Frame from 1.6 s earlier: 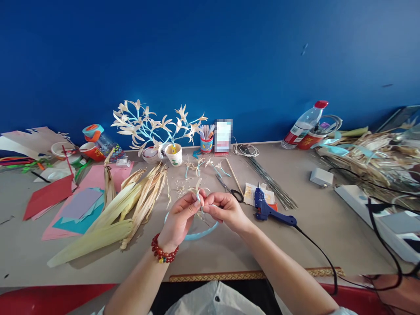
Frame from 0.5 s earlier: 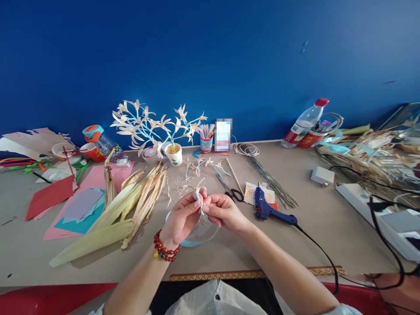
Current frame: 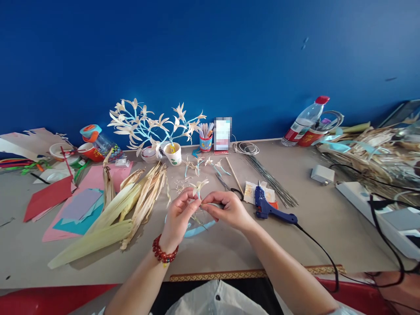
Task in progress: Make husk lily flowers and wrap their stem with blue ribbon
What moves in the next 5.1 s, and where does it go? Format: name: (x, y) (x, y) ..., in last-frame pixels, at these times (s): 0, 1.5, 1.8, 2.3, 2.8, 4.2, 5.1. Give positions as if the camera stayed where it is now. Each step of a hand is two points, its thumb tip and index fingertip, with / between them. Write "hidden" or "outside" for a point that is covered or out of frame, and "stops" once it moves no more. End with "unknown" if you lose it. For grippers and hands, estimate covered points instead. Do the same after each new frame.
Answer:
husk lily flower on wire stem: (198, 192) (198, 192) (194, 195) (194, 198) (192, 200) (184, 192) (188, 199)
light blue ribbon: (195, 231) (196, 230) (196, 234) (198, 247) (200, 248) (197, 247) (217, 216)
thin corn husk strip: hidden hidden hidden hidden hidden (199, 219) (199, 235)
left hand: (199, 199)/(199, 201) (200, 201)/(199, 201) (197, 201)/(199, 204) (200, 206)/(201, 208) (201, 206)/(198, 210) (193, 199)/(189, 199) (197, 202)/(196, 207)
right hand: (202, 206)/(202, 209) (205, 206)/(206, 210) (203, 204)/(204, 209) (203, 210)/(205, 216) (202, 214)/(200, 225) (206, 207)/(194, 202) (203, 202)/(205, 204)

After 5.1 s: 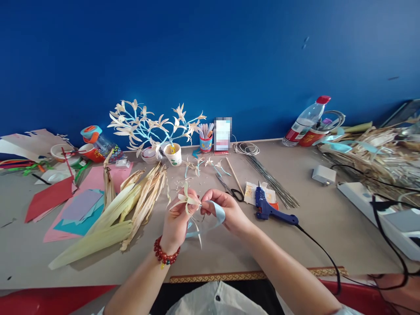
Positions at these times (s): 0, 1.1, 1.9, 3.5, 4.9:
light blue ribbon: (217, 217) (215, 230) (217, 218) (215, 222) (214, 222)
thin corn husk strip: (199, 236) hidden (210, 243) (213, 245) (214, 245)

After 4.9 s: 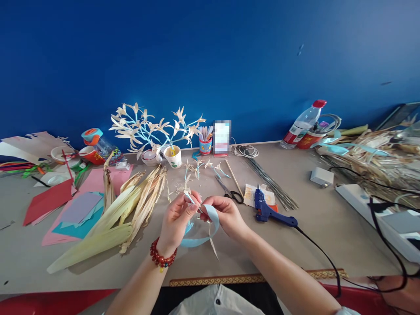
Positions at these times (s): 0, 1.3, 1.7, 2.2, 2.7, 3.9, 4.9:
husk lily flower on wire stem: (188, 196) (178, 196) (183, 198) (182, 199) (181, 201) (177, 198) (181, 233)
light blue ribbon: (213, 224) (210, 225) (210, 225) (207, 222) (207, 223) (206, 225) (208, 263)
thin corn husk strip: (213, 247) (197, 257) (198, 257) (198, 257) (199, 257) (200, 258) (164, 238)
left hand: (197, 203)/(197, 209) (196, 204)/(200, 206) (198, 204)/(202, 206) (199, 207)/(201, 207) (197, 207)/(201, 209) (193, 206)/(197, 207) (206, 245)/(213, 249)
right hand: (202, 208)/(202, 213) (205, 207)/(203, 212) (207, 206)/(207, 211) (209, 207)/(205, 215) (207, 209)/(204, 212) (209, 207)/(201, 211) (185, 187)/(182, 181)

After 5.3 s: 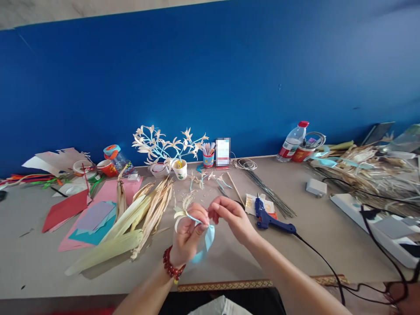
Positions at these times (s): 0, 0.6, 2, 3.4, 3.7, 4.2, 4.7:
husk lily flower on wire stem: (186, 214) (186, 204) (189, 205) (188, 214) stops
light blue ribbon: (207, 242) (206, 227) stops
blue hot glue gun: (268, 219) (268, 219) (259, 228) (247, 240) stops
left hand: (204, 224)/(207, 227) (202, 211)/(204, 212) (204, 211)/(206, 214) (206, 215)/(207, 218) stops
right hand: (213, 204)/(211, 213) (242, 226)/(241, 227) (255, 236)/(251, 232) (249, 249)/(246, 243) stops

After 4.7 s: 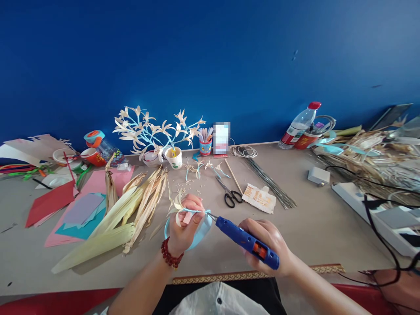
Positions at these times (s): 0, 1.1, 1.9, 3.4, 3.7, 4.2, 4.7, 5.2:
husk lily flower on wire stem: (180, 208) (179, 206) (176, 204) (181, 205) (184, 207) (189, 210) (188, 223) (187, 228)
light blue ribbon: (204, 228) (202, 228) (198, 228) (203, 234) (207, 233) (216, 224) (219, 220) (216, 229)
blue hot glue gun: (245, 239) (244, 239) (264, 211) (268, 216) stops
left hand: (202, 212)/(201, 214) (199, 210)/(199, 213) (197, 209)/(197, 211) (202, 209)/(202, 212) (204, 211)/(205, 213) (210, 217)/(212, 217) (212, 225)/(215, 226) (211, 228)/(215, 229)
right hand: (246, 248)/(244, 240) (245, 246)/(244, 241) (262, 217)/(263, 210) (218, 228)/(210, 232) (222, 228)/(214, 229) (226, 215)/(223, 216) (218, 212)/(222, 213) (212, 218)/(214, 221)

